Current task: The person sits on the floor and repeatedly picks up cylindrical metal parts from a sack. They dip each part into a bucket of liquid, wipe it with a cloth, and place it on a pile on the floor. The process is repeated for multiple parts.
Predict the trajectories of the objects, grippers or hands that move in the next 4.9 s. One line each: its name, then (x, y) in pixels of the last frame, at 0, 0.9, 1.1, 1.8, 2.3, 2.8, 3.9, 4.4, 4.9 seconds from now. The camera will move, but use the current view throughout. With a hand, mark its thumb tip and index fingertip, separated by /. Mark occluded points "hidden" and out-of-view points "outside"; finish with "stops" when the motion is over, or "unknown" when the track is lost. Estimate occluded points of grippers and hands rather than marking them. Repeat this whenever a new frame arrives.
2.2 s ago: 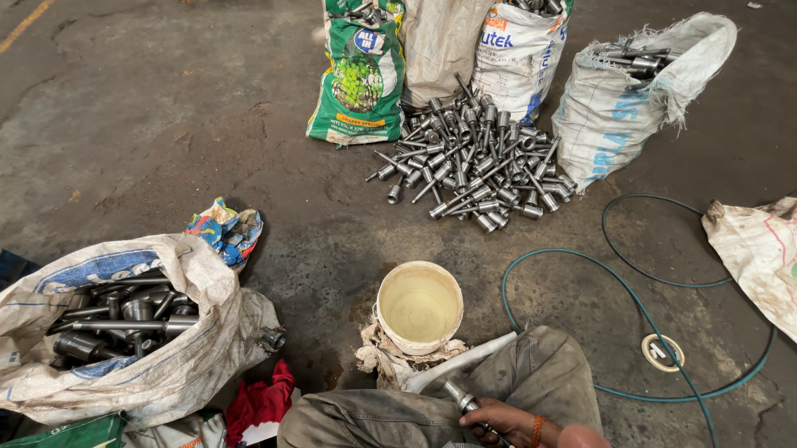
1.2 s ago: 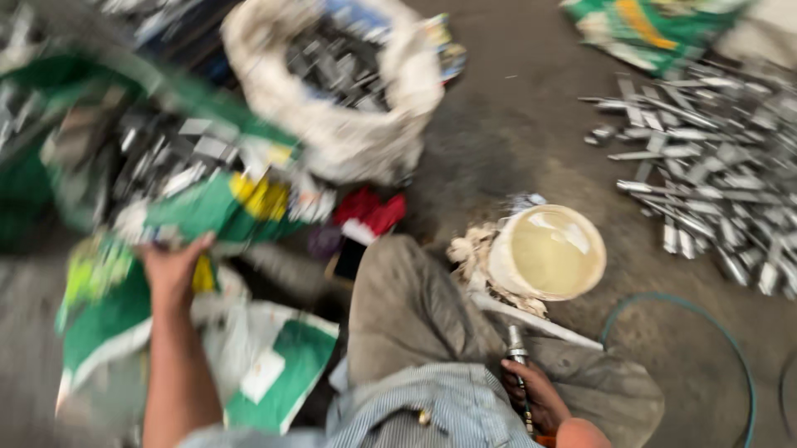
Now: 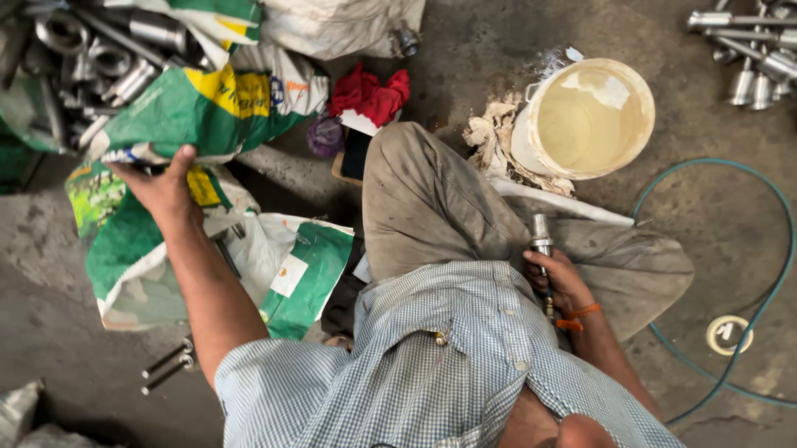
metal nozzle on teal air hose: (540, 236) (536, 231) (536, 230) (542, 227) (537, 196) (445, 75) (494, 174) (480, 195) (549, 254)
green and yellow sack of metal parts: (168, 87) (171, 91) (172, 89) (158, 68) (159, 68) (168, 78) (161, 87) stops
left hand: (194, 154)/(109, 144) (190, 152)/(125, 135) (191, 149)/(125, 129) (199, 140)/(124, 125) (202, 129)/(118, 130) (202, 131)/(119, 129) (178, 132)/(138, 82) (249, 132)/(209, 63) (369, 168)/(303, 116)
right hand: (526, 253)/(533, 260) (522, 248)/(530, 257) (521, 248)/(528, 255) (530, 243)/(537, 253) (527, 213)/(538, 228) (437, 110)/(447, 123) (489, 195)/(479, 190) (476, 221)/(465, 215) (534, 274)/(539, 277)

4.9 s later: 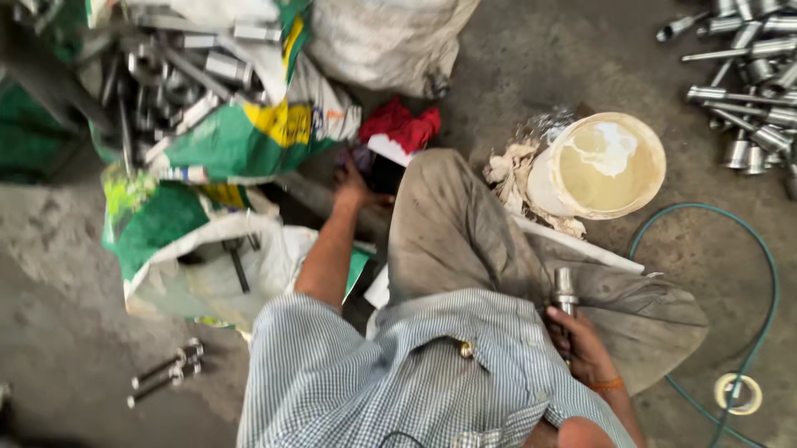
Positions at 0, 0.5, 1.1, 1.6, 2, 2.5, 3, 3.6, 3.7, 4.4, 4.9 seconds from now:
open cardboard box with white flap holding a phone: (387, 168) (439, 149) (459, 149) (462, 150) (462, 150) (455, 136) (474, 125) (465, 131) (466, 131) (475, 130) (473, 135)
red cloth: (401, 124) (459, 129) (476, 130) (476, 130) (484, 135) (498, 126) (514, 91) (534, 117) stops
purple cloth: (361, 156) (398, 127) (416, 129) (407, 123) (401, 119) stops
left hand: (396, 195)/(341, 140) (429, 158)/(416, 117) (421, 155)/(414, 109) (415, 139)/(444, 97) (442, 132)/(484, 124) (437, 124)/(477, 106) (453, 114)/(490, 69) (433, 155)/(437, 133) (437, 156)/(439, 131) (465, 149)/(454, 96) (461, 127)/(457, 82)
right hand: (550, 311)/(554, 315) (539, 312)/(542, 314) (540, 305)/(541, 305) (536, 314)/(536, 315) (535, 313)/(533, 311) (535, 313)/(532, 311) (535, 312)/(532, 308) (535, 317)/(533, 312) stops

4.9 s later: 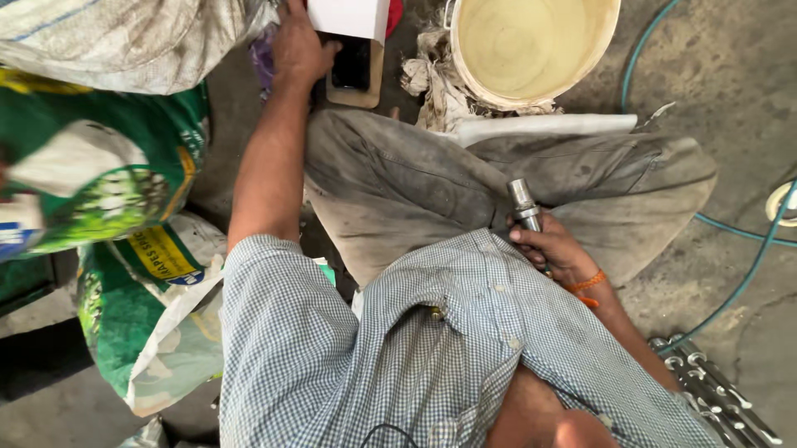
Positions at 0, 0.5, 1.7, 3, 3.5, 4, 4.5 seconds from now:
metal nozzle on teal air hose: (524, 207) (524, 205) (503, 215) (503, 215) (503, 215) (503, 200) (502, 186)
open cardboard box with white flap holding a phone: (354, 44) (359, 31) hidden (692, 136) (679, 259) (686, 238) (686, 238)
left hand: (341, 34)/outside (312, 2)/outside unknown
right hand: (512, 236)/(511, 226) (510, 234)/(510, 225) (469, 179)/(476, 164) (605, 181)/(664, 160) (627, 264)/(673, 262) (632, 223)/(644, 219) (517, 188)/(529, 155)

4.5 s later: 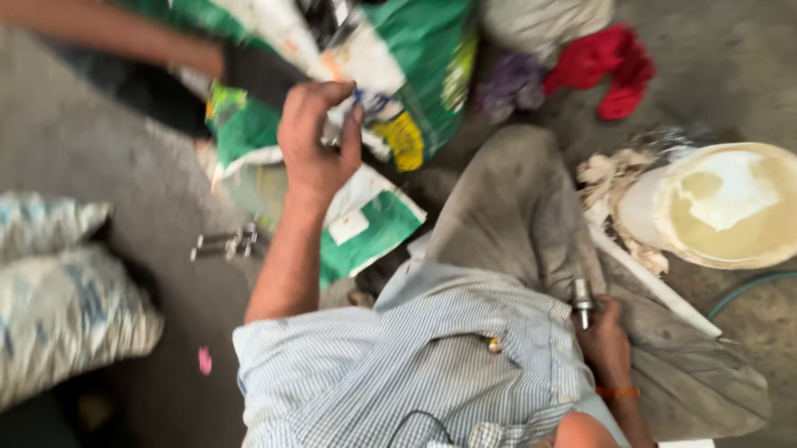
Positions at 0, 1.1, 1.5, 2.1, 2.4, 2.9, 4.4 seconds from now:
metal nozzle on teal air hose: (582, 301) (601, 288) (583, 317) (657, 314) (622, 315) (644, 295) (756, 348)
cylindrical metal part with shaft: hidden (321, 220) (533, 228) (718, 269) (669, 259) (674, 232) outside
left hand: (364, 122)/(358, 110) (336, 231)/(319, 218) (515, 248)/(549, 218) (649, 257)/(674, 235) (644, 196)/(681, 157) (660, 180)/(715, 172) (614, 389)/(652, 387)
right hand: (575, 314)/(603, 301) (582, 302)/(573, 311) (554, 324)/(576, 302) (616, 305)/(624, 294) (591, 316)/(600, 298) (607, 292)/(626, 291) (741, 324)/(720, 331)

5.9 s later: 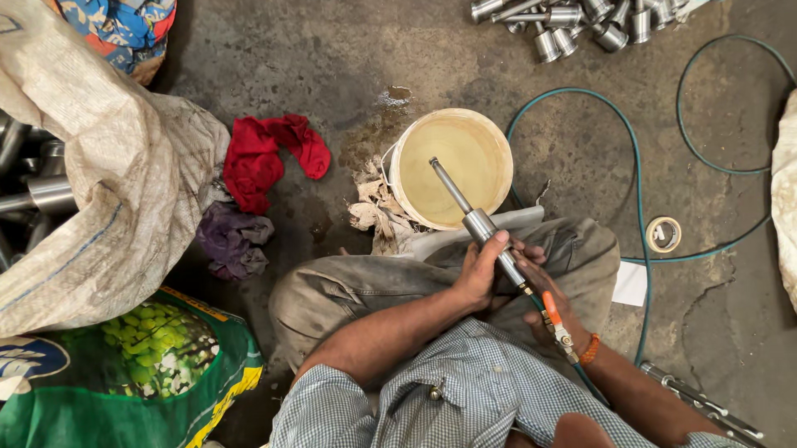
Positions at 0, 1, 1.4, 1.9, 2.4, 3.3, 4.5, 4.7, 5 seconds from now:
metal nozzle on teal air hose: (507, 263) (519, 220) (507, 212) (502, 207) (500, 205) (486, 225) (513, 268) (499, 257) (508, 268)
cylindrical metal part with shaft: (470, 212) (472, 190) (463, 188) (461, 185) (460, 185) (450, 172) (510, 224) (513, 228) (499, 236)
left hand: (501, 235)/(518, 246) (497, 213)/(523, 214) (497, 222)/(522, 219) (494, 219)/(513, 213) (494, 217)/(514, 212) (464, 168)/(484, 187) (543, 231)/(533, 214) (547, 242)/(531, 208) (522, 264)/(508, 214)
right hand: (524, 316)/(522, 262) (593, 252)/(532, 219) (572, 230)/(522, 207) (550, 217)/(510, 199) (547, 215)/(509, 198) (531, 268)/(542, 257) (485, 278)/(480, 260) (491, 273)/(494, 252) (492, 286)/(498, 261)

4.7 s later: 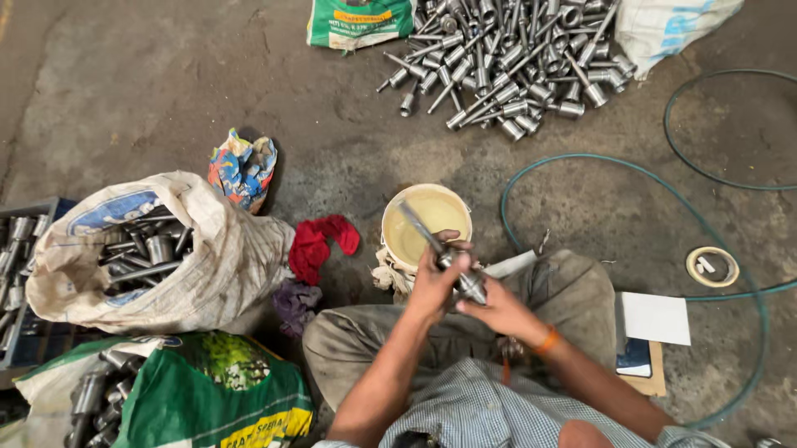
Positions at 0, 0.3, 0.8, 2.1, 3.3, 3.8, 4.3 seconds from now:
metal nozzle on teal air hose: (474, 290) (475, 295) (483, 302) (530, 262) (553, 245) (548, 256) (486, 294)
cylindrical metal part with shaft: (442, 251) (443, 262) (449, 266) (501, 87) hidden hidden hidden
left hand: (466, 256)/(458, 236) (464, 281)/(450, 246) (441, 247)/(435, 235) (516, 91)/(503, 89) outside outside outside
right hand: (469, 304)/(471, 287) (461, 310)/(467, 291) (467, 323)/(467, 309) (523, 285)/(519, 280) (547, 260)/(553, 266) (538, 276)/(560, 286) (482, 320)/(491, 315)

